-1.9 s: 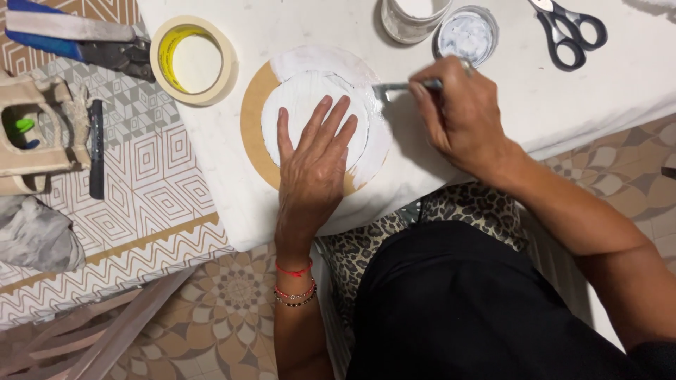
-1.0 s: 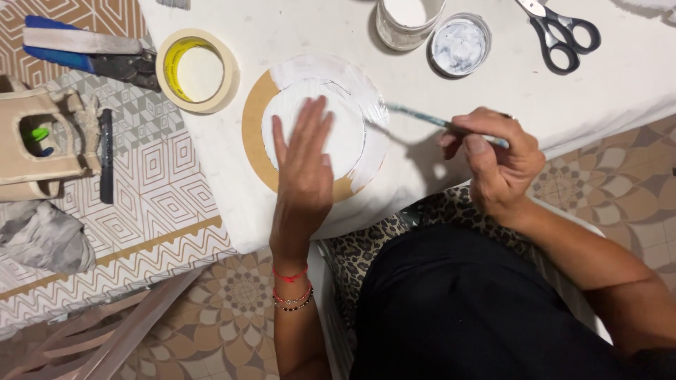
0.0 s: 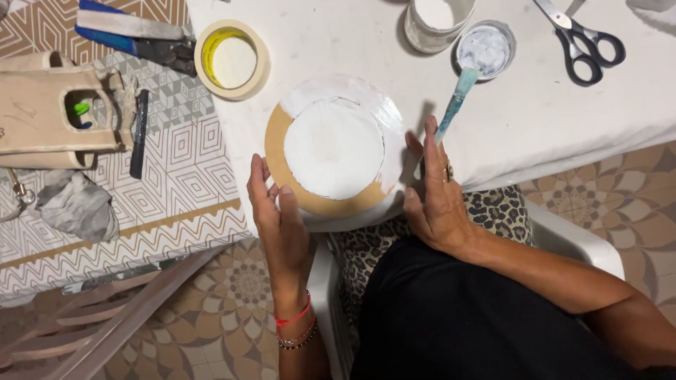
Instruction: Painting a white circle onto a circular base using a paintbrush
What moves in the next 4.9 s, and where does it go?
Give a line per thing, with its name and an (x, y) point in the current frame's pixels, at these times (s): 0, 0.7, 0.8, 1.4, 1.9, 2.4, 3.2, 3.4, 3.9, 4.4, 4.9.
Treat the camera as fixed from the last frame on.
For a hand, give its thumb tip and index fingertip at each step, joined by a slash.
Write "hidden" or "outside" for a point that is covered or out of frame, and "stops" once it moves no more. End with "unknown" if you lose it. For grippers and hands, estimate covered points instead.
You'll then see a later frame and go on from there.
round base partly painted white: (335, 146) (331, 163) (330, 161) (343, 121) (341, 115) stops
teal paintbrush: (451, 111) (454, 140) (468, 122) (493, 0) outside outside (428, 124) (422, 133) (425, 143) (425, 138) (409, 136)
left hand: (285, 192)/(256, 158) (278, 210)/(257, 174) (280, 210)/(259, 174) (289, 190)/(284, 166) (290, 190)/(286, 162) (307, 154)/(305, 131) (334, 156)/(326, 117) (333, 156)/(321, 118) (329, 156)/(321, 118) stops
right hand: (406, 191)/(428, 131) (411, 187)/(424, 155) (433, 176)/(440, 151) (497, 6)/outside outside outside (439, 152)/(436, 142) (430, 161)/(426, 150) (427, 166)/(429, 154) (427, 159)/(428, 148) (421, 162)/(419, 150)

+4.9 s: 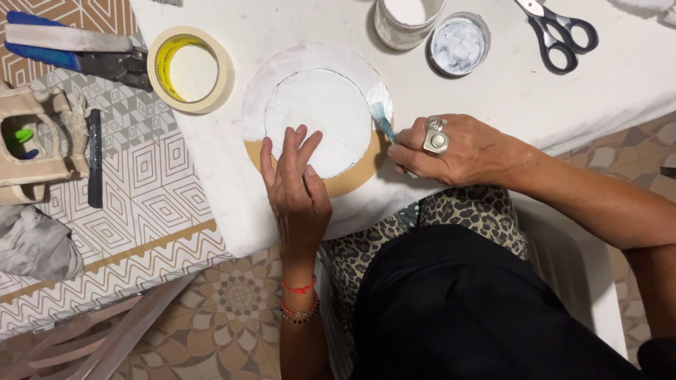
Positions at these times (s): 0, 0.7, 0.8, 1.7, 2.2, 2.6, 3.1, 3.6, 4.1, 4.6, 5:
teal paintbrush: (391, 137) (387, 160) (384, 164) (412, 156) (404, 130) (412, 112) (404, 71) (390, 80) (416, 161) (403, 102) (418, 123)
left hand: (305, 168)/(294, 128) (301, 169)/(296, 127) (299, 169)/(296, 128) (299, 173)/(295, 128) (300, 174)/(295, 127) (298, 174)/(297, 130) stops
right hand: (405, 163)/(402, 150) (393, 188)/(385, 176) (390, 192)/(383, 183) (432, 147)/(426, 150) (414, 110)/(412, 118) (425, 95)/(420, 99) (410, 63)/(411, 61) (409, 91)/(403, 83) (431, 178)/(426, 166) (421, 121)/(412, 106) (434, 147)/(428, 134)

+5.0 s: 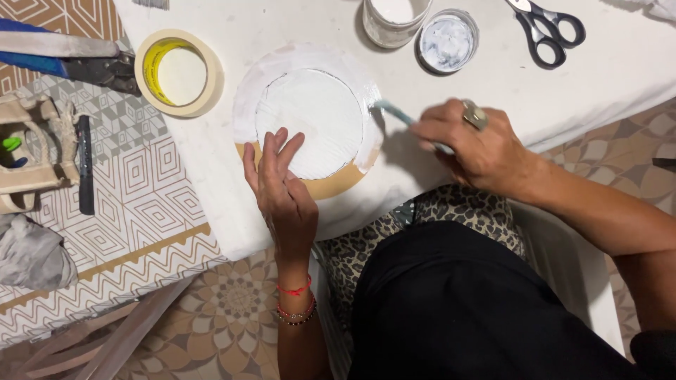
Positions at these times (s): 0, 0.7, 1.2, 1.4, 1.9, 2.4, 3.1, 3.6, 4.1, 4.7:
teal paintbrush: (409, 121) (397, 179) (391, 147) (392, 138) (395, 123) (378, 161) (347, 197) (356, 217) (382, 179) (400, 153)
left hand: (285, 177)/(271, 133) (283, 177)/(271, 133) (284, 177)/(271, 132) (284, 177)/(271, 132) (284, 178)/(271, 133) (282, 181)/(267, 135) (263, 185)/(222, 155) (252, 190)/(187, 178) (255, 187)/(188, 171) (257, 186)/(192, 168)
right hand: (425, 145)/(419, 133) (412, 185)/(403, 177) (406, 133)/(403, 134) (403, 122)/(401, 125) (408, 109)/(405, 113) (382, 179)/(381, 177) (345, 227)/(341, 216) (376, 241)/(368, 231) (398, 175)/(393, 171) (415, 146)/(414, 148)

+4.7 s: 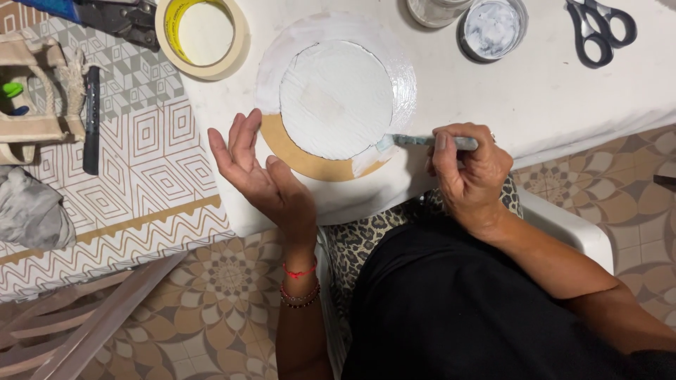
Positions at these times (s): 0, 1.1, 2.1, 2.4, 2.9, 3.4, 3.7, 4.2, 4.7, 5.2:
round base partly painted white: (337, 98) (337, 98) (337, 98) (337, 98) (337, 98) (337, 98) (337, 98) (327, 124) (327, 148) (329, 110)
teal paintbrush: (425, 141) (376, 181) (451, 129) (395, 187) (453, 123) (469, 102) (475, 112) (479, 109) (478, 96) (556, 9)
left hand: (275, 161)/(209, 134) (278, 159)/(215, 130) (278, 159)/(214, 131) (278, 159)/(216, 130) (277, 161)/(214, 130) (272, 161)/(216, 111) (276, 168)/(225, 114) (239, 157)/(222, 134) (263, 203)/(253, 178) (307, 192)/(287, 183)
right hand: (442, 136)/(439, 137) (375, 204)/(373, 198) (462, 140)/(461, 132) (404, 204)/(402, 196) (467, 147)/(466, 138) (441, 165)/(445, 133) (422, 174)/(442, 123) (421, 174)/(446, 120) (436, 157)/(450, 110) (583, 87)/(580, 35)

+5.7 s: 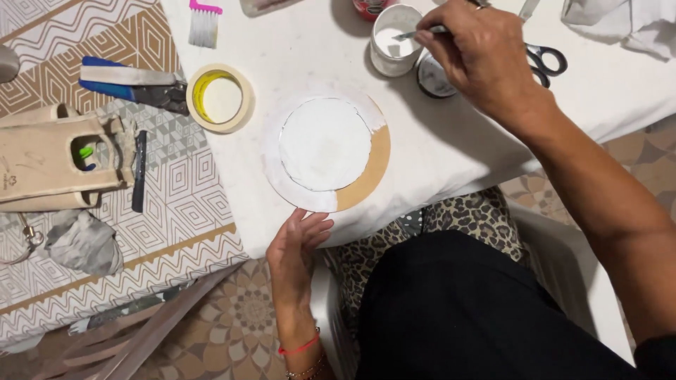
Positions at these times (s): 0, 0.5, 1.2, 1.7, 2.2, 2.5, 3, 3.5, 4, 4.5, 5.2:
teal paintbrush: (420, 33) (437, 16) (437, 101) (395, 126) (401, 129) (392, 117) (410, 142) (389, 155) (383, 180) (389, 149) (402, 114)
left hand: (292, 221)/(306, 210) (239, 226)/(226, 207) (248, 194)/(207, 193) stops
right hand: (418, 33)/(426, 27) outside/(459, 21) (453, 105)/(449, 106) (403, 138)/(404, 130) (409, 139)/(411, 132) (402, 130)/(403, 124) (417, 155)/(417, 147) (393, 173)/(394, 163) (388, 197)/(389, 187) (393, 136)/(396, 141) (411, 121)/(410, 118)

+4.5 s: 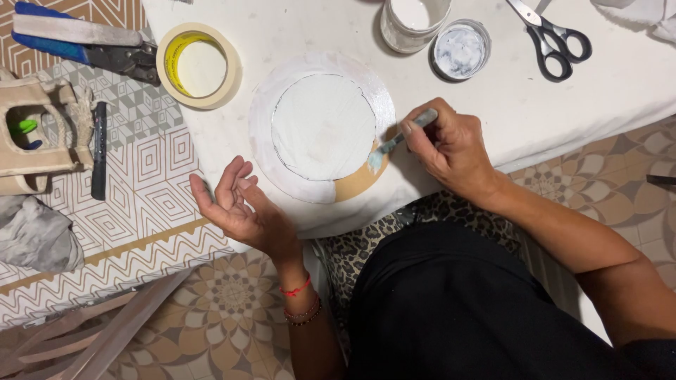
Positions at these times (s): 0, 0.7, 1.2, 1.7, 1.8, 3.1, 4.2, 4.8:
teal paintbrush: (401, 137) (413, 97) (407, 178) (421, 108) (423, 108) (317, 23) (396, 126) (379, 194)
right hand: (407, 123)/(409, 128) (422, 106)/(422, 103) (420, 192)/(418, 185) (433, 109)/(431, 109) (433, 119)/(431, 118) (322, 34)/(319, 32) (411, 143)/(408, 132) (391, 217)/(386, 208)

